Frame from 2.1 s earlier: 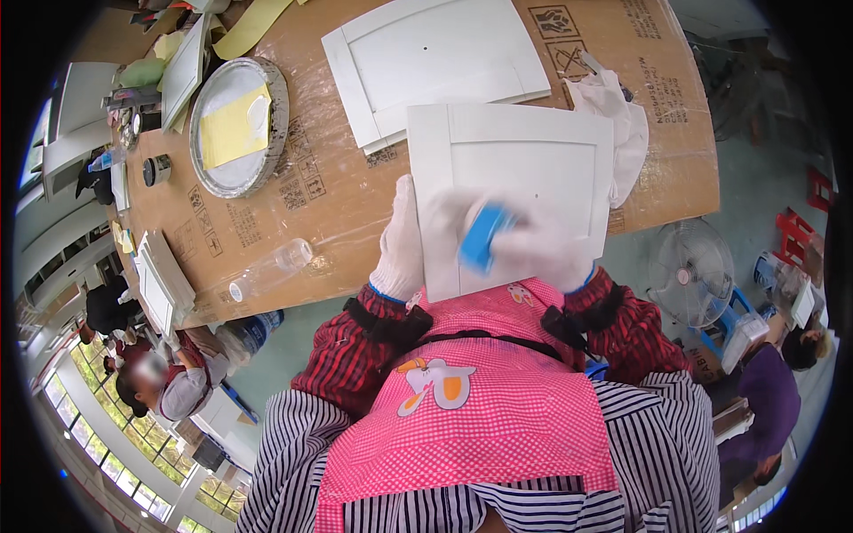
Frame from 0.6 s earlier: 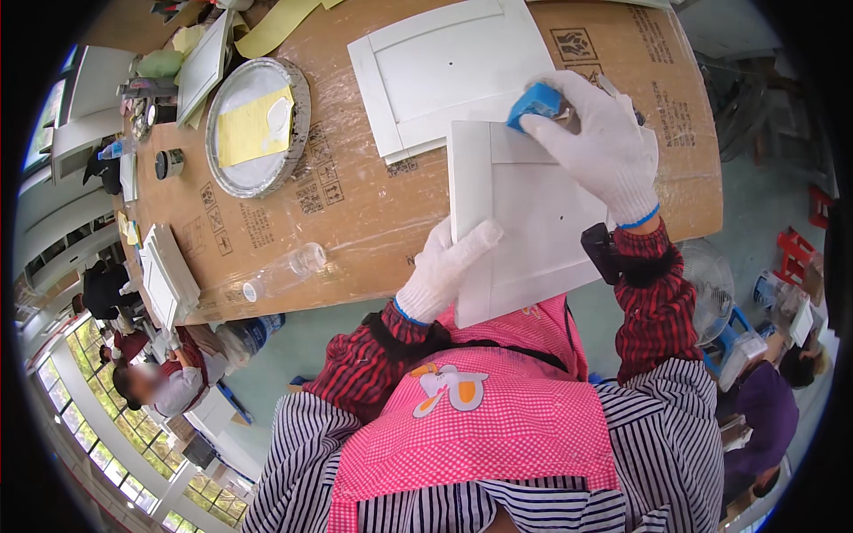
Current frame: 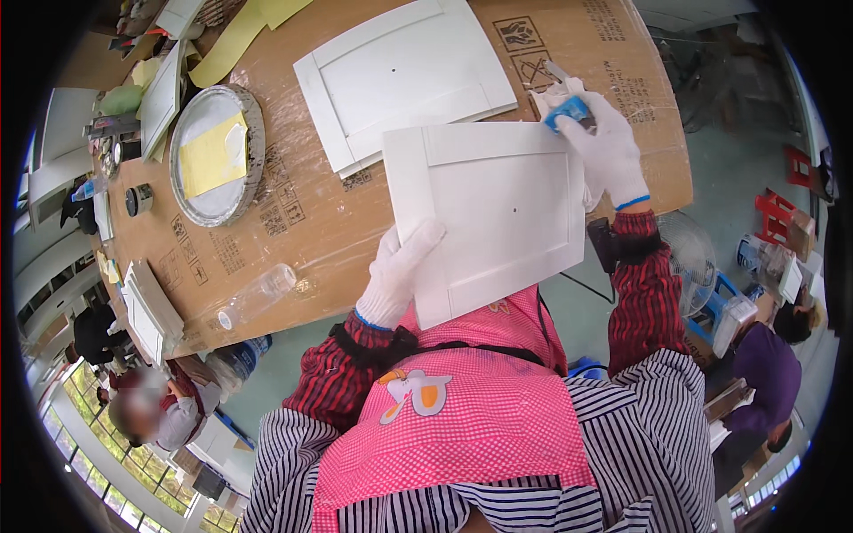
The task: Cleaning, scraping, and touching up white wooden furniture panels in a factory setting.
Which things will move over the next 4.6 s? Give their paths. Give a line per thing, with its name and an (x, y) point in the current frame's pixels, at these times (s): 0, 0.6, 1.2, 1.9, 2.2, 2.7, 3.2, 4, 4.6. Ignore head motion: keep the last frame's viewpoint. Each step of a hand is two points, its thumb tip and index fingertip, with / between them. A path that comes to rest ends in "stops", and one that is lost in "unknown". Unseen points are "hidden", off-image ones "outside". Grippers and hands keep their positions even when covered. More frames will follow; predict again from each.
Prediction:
white wooden door panel: (493, 213) (487, 211) (494, 204) (499, 202) (505, 201) (513, 203) (523, 214) (496, 199) (494, 193)
small blue sanding block: (566, 113) (609, 124) (666, 254) (586, 278) (659, 257) (622, 266) (577, 317) (637, 263) (639, 213)
left hand: (433, 225)/(440, 216) (399, 213)/(423, 211) (399, 193)/(421, 186) (398, 181)/(423, 179) (404, 182)/(428, 178) (415, 177)/(445, 178) (439, 187)/(465, 183) (404, 180)/(431, 178) (394, 179)/(419, 180)
right hand: (562, 120)/(571, 103) (603, 125)/(615, 118) (672, 254)/(667, 244) (588, 274)/(612, 260) (651, 254)/(664, 248) (609, 265)/(632, 252) (530, 342)/(564, 307) (630, 264)/(640, 251) (636, 218)/(637, 200)

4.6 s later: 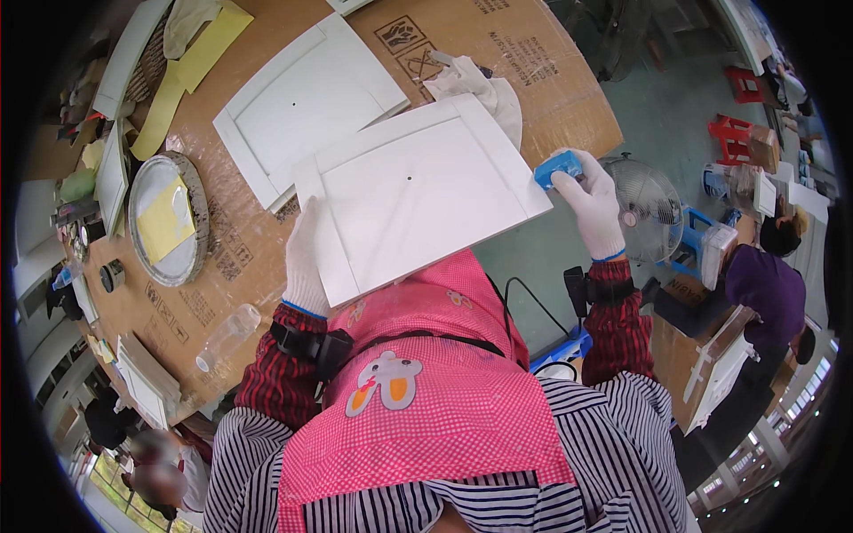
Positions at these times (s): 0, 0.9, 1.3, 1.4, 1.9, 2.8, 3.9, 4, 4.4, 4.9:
white wooden door panel: (409, 191) (412, 199) (415, 198) (414, 199) (413, 196) (412, 190) (482, 253) (489, 239) (501, 117) outside
small blue sanding block: (558, 168) (505, 110) (491, 119) (498, 146) (487, 115) (561, 182) (584, 240) (603, 234) (620, 128) outside
left hand: (313, 203)/(337, 197) (313, 212)/(336, 200) (320, 201)/(349, 189) (318, 202)/(347, 189) (317, 196)/(345, 189) (325, 199)/(345, 193) (459, 348)/(497, 323) (456, 341)/(496, 315) (412, 296)/(423, 262) (398, 256)/(397, 235)
right hand: (555, 174)/(554, 156) (502, 118)/(501, 97) (490, 134)/(492, 112) (498, 159)/(499, 135) (485, 130)/(487, 106) (557, 183)/(555, 173) (583, 239)/(573, 229) (613, 230)/(591, 218) (637, 129)/(610, 112) outside

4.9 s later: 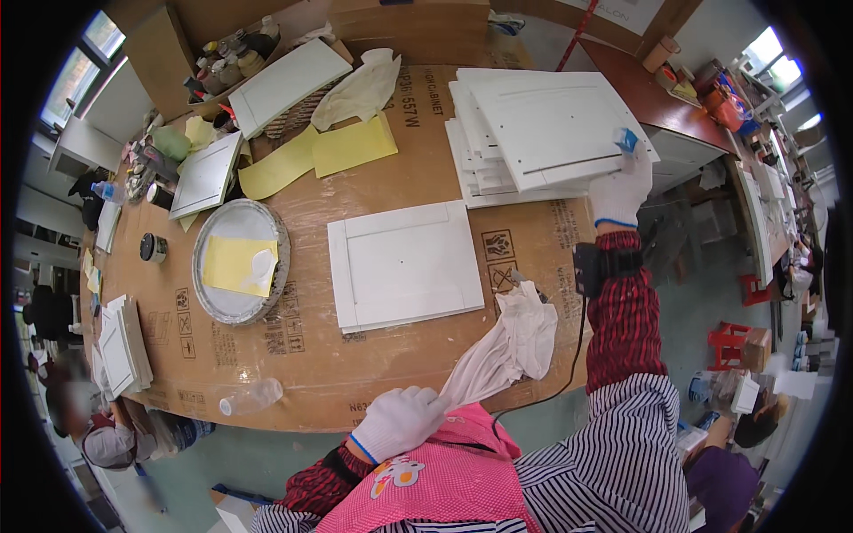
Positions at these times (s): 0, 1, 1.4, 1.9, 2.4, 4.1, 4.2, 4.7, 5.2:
white wooden door panel: (557, 125) (535, 112) stops
small blue sanding block: (626, 140) (493, 364) (496, 338) (515, 314) (501, 315) (482, 340) (478, 356) (454, 438) (393, 404)
blue plastic stool with white padded seat: hidden hidden (375, 484) (380, 484) (387, 474) (365, 468) (362, 448) hidden hidden
left hand: (437, 414)/(442, 400) (336, 405)/(346, 417) (338, 494)/(336, 503) (335, 498)/(343, 518) (362, 470)/(349, 487) (367, 479)/(370, 475) (348, 448)/(351, 438) (352, 432)/(361, 438) (370, 441)/(369, 432)
right hand: (634, 147)/(622, 134) (504, 355)/(488, 357) (498, 333)/(486, 325) (515, 304)/(510, 299) (498, 326)/(482, 307) (470, 325)/(450, 329) (501, 335)/(476, 336) (459, 435)/(438, 419) (392, 415)/(394, 399)

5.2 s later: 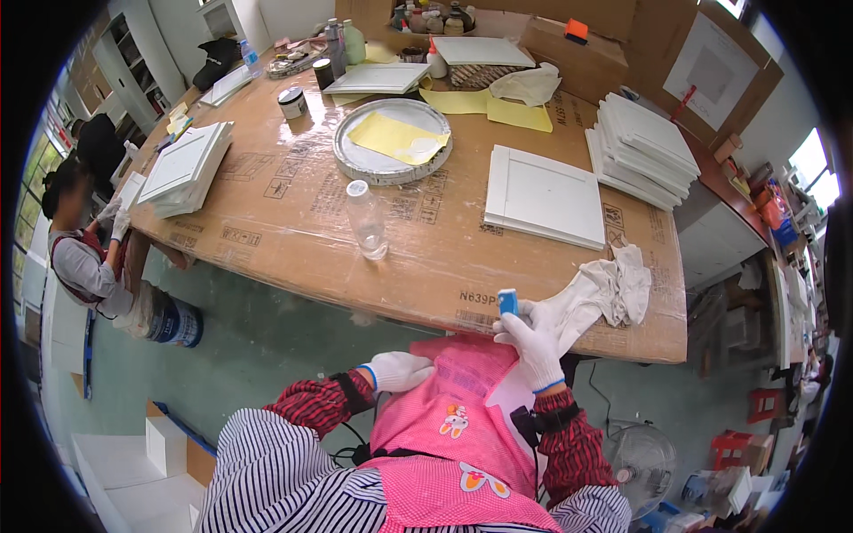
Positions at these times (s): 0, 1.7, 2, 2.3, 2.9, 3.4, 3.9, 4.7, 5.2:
white wooden door panel: (546, 195) (504, 253) (518, 247) (602, 323) (617, 351) (602, 312) (602, 313) (595, 306) (595, 319)
small blue sanding block: (508, 304) (394, 163) stops
off-white cloth rag: (602, 292) (602, 292) (594, 315) (707, 392) (647, 297) (639, 323) (650, 312) (593, 321) (575, 303)
left hand: (432, 372)/(425, 370) (454, 286)/(473, 273) (459, 285)/(475, 269) (558, 327)/(576, 317) (577, 360)/(592, 348) (570, 339)/(579, 320) (576, 344)/(582, 324) (564, 341)/(572, 313) (565, 345)/(565, 329)
right hand: (505, 312)/(507, 304) (563, 271)/(579, 255) (605, 325)/(619, 312) (702, 399)/(714, 389) (648, 314)/(653, 300) (638, 343)/(645, 323) (641, 326)/(652, 308) (592, 350)/(595, 334) (583, 338)/(583, 316)

